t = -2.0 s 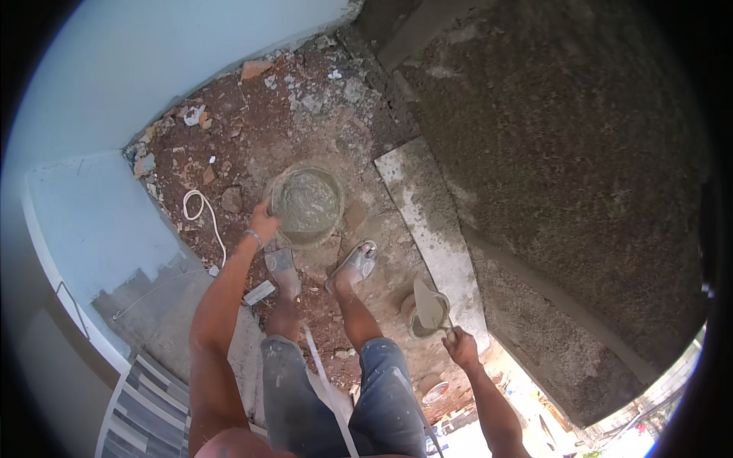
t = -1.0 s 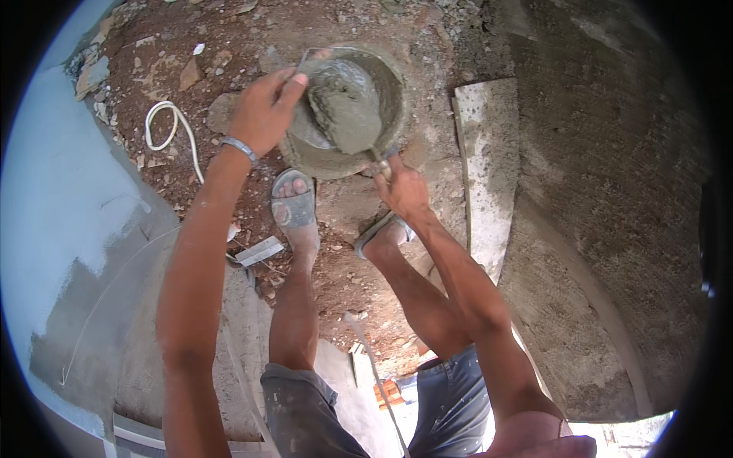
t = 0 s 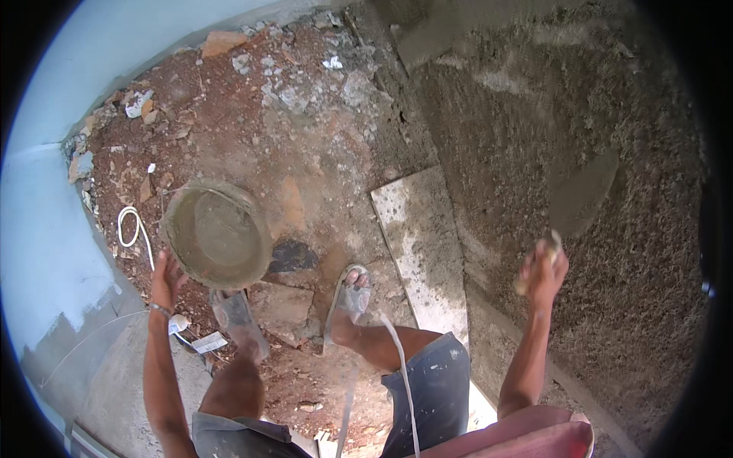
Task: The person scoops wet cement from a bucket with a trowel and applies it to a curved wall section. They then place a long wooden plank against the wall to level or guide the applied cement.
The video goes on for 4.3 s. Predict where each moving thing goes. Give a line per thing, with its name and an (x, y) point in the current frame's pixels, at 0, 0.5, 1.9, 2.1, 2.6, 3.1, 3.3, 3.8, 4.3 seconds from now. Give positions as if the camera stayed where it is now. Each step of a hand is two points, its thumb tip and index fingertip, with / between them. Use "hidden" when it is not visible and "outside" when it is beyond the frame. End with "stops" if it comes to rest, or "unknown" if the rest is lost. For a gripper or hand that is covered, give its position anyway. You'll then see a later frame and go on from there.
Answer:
cement bucket with wire handle: (218, 235) (237, 217) (243, 164) (242, 166) (245, 171) (265, 200) (266, 194) (233, 169) (237, 167)
trowel with wooden handle: (574, 208) (319, 213) (272, 215) (318, 249) (534, 255) (316, 162) (292, 198) (277, 183) (399, 177)
left hand: (161, 256)/(171, 250) (188, 229)/(180, 201) (175, 149)/(183, 136) (177, 149)/(188, 137) (197, 154)/(178, 127) (261, 176)/(257, 148) (259, 170)/(255, 142) (187, 155)/(188, 131) (185, 155)/(183, 130)
right hand: (537, 245)/(536, 232) (367, 230)/(373, 217) (333, 239)/(333, 226) (373, 264)/(374, 254) (519, 285)/(522, 282) (349, 183)/(352, 177) (324, 211)/(329, 206) (332, 207)/(337, 199) (436, 214)/(435, 207)

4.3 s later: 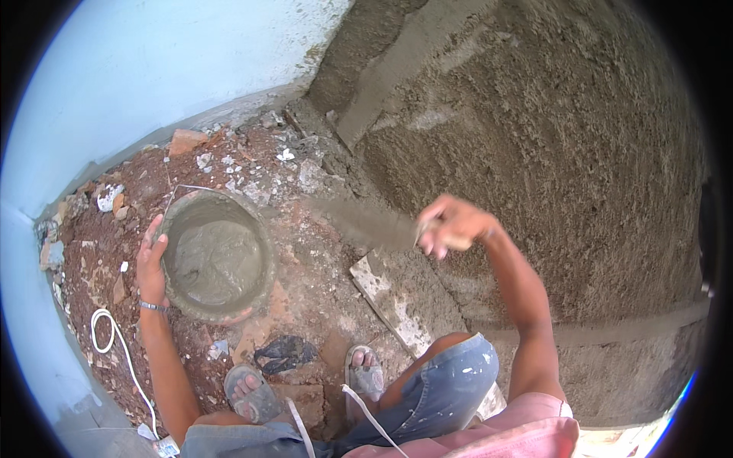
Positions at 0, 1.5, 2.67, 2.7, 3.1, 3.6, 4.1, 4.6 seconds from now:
cement bucket with wire handle: (215, 254) (219, 254) (244, 267) (243, 268) (246, 259) (238, 256) (221, 256) (212, 254)
trowel with wooden handle: (376, 226) (259, 276) (282, 278) (282, 286) (274, 280) (250, 201) (243, 281) (238, 261)
left hand: (164, 236)/(159, 215) (182, 252)/(173, 219) (231, 253)/(219, 214) (234, 253)/(223, 214) (230, 245)/(220, 209) (206, 224)/(198, 205) (181, 234)/(177, 216) (171, 233)/(173, 215)
right hand: (421, 245)/(417, 241) (329, 283)/(335, 272) (318, 276)/(315, 269) (314, 280)/(311, 275) (319, 289)/(327, 282) (290, 218)/(288, 209) (267, 283)/(275, 288) (280, 249)/(274, 271)

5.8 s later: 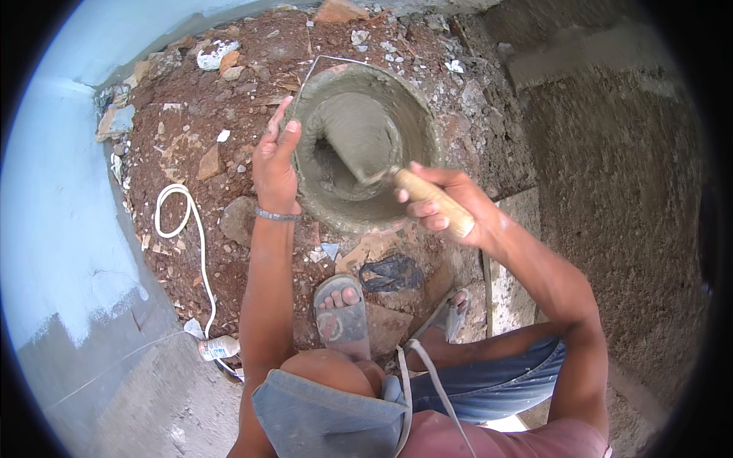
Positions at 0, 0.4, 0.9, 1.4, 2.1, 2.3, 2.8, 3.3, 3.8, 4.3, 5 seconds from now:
cement bucket with wire handle: (363, 147) (368, 146) (394, 149) (360, 156) (352, 155) (351, 141) (338, 142) (389, 143) (363, 131) (340, 143) (371, 149)
trowel with wooden handle: (366, 158) (416, 130) (345, 83) (407, 83) (408, 104) (395, 125) (406, 123) (392, 123) (377, 124) (379, 95) (376, 132)
left hand: (297, 121)/(290, 102) (305, 121)/(294, 103) (302, 130)/(295, 109) (296, 129)/(289, 108) (286, 129)/(285, 111) (283, 127)/(278, 110) (285, 123)/(270, 117) (352, 127)/(325, 117) (315, 119)/(297, 114) (276, 127)/(263, 122) (308, 129)/(295, 118)
right hand: (416, 166)/(396, 180) (466, 109)/(470, 88) (333, 82)/(339, 71) (383, 77)/(392, 79) (398, 89)/(407, 95) (375, 133)/(384, 135) (381, 116)/(388, 123) (434, 122)/(445, 116) (360, 132)/(383, 113) (354, 86)/(367, 68) (395, 98)/(400, 106)

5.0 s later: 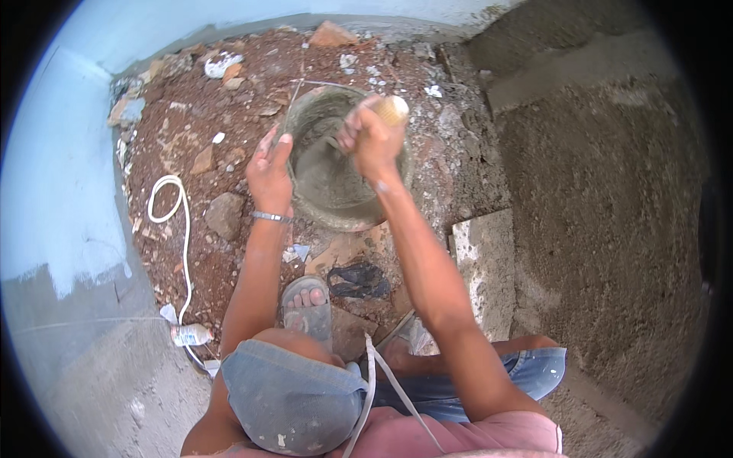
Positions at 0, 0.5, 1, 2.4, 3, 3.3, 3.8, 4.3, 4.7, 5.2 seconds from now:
cement bucket with wire handle: (341, 158) (343, 160) (337, 156) (343, 158) (336, 159) (343, 155) (343, 155) (336, 157) (351, 157) (326, 162)
trowel with wooden handle: (341, 140) (341, 108) (368, 126) (371, 141) (372, 133) (392, 142) (403, 121) (371, 104) (397, 152) (386, 126)
left hand: (288, 135)/(280, 127) (293, 134)/(281, 125) (287, 138)/(274, 130) (294, 134)/(284, 124) (288, 138)/(278, 127) (288, 137)/(280, 126) (289, 137)/(281, 126) (291, 136)/(293, 133) (304, 145)/(311, 134) (276, 186)/(279, 160)
right hand: (360, 111)/(363, 118) (349, 82)/(356, 90) (422, 103)/(423, 117) (372, 120)/(374, 136) (378, 103)/(382, 119) (408, 116)/(409, 134) (425, 87)/(421, 108) (378, 69)/(377, 89) (403, 128)/(405, 146) (393, 128)/(404, 126)

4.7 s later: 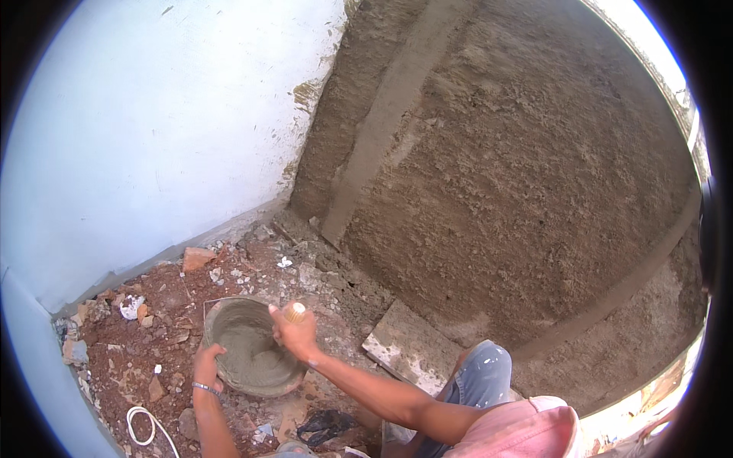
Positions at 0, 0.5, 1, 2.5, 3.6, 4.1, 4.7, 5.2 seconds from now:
cement bucket with wire handle: (255, 346) (241, 358) (235, 360) outside outside outside outside outside
trowel with wooden handle: (278, 326) (257, 316) (256, 345) outside (500, 451) (564, 382) outside outside
left hand: (219, 353)/(220, 342) (218, 390)/(210, 371) (216, 395)/(209, 385) outside unknown
right hand: (272, 308)/(281, 319) (261, 315)/(268, 309) (284, 362)/(280, 350) outside (539, 434)/(540, 434) (591, 392)/(588, 390) outside/(541, 457) outside

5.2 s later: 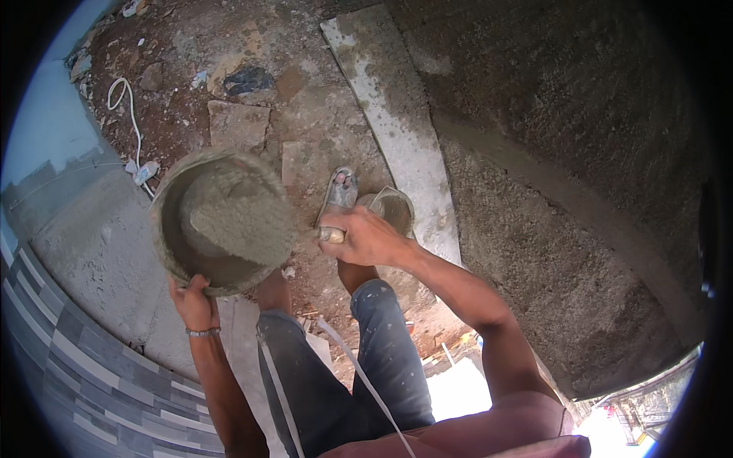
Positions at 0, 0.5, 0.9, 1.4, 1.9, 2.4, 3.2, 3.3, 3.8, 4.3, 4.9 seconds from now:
cement bucket with wire handle: (220, 220) (223, 250) (336, 191) (404, 277) (302, 310) (290, 348) (501, 449) (510, 454) (492, 426) (458, 343) (456, 243)
trowel with wooden handle: (258, 227) (516, 142) (414, 197) (368, 233) (365, 318) (517, 252) (466, 392) (459, 407) (483, 418) (436, 394) (501, 267)
left hand: (203, 281)/(182, 250) (222, 289)/(198, 277) (305, 239)/(283, 189) (330, 322)/(364, 232) (276, 357)/(249, 319) (281, 387)/(264, 376) outside/(518, 447) outside/(527, 451) outside/(521, 418) (476, 373)/(509, 328) (449, 322)/(483, 266)
right hand: (325, 243)/(326, 229) (493, 173)/(490, 177) (445, 242)/(450, 230) (392, 292)/(403, 284) (404, 346)/(416, 336) (513, 281)/(511, 283) (451, 415)/(449, 407) (441, 425)/(438, 421) (424, 450)/(420, 451) (425, 395)/(425, 391) (515, 259)/(513, 257)

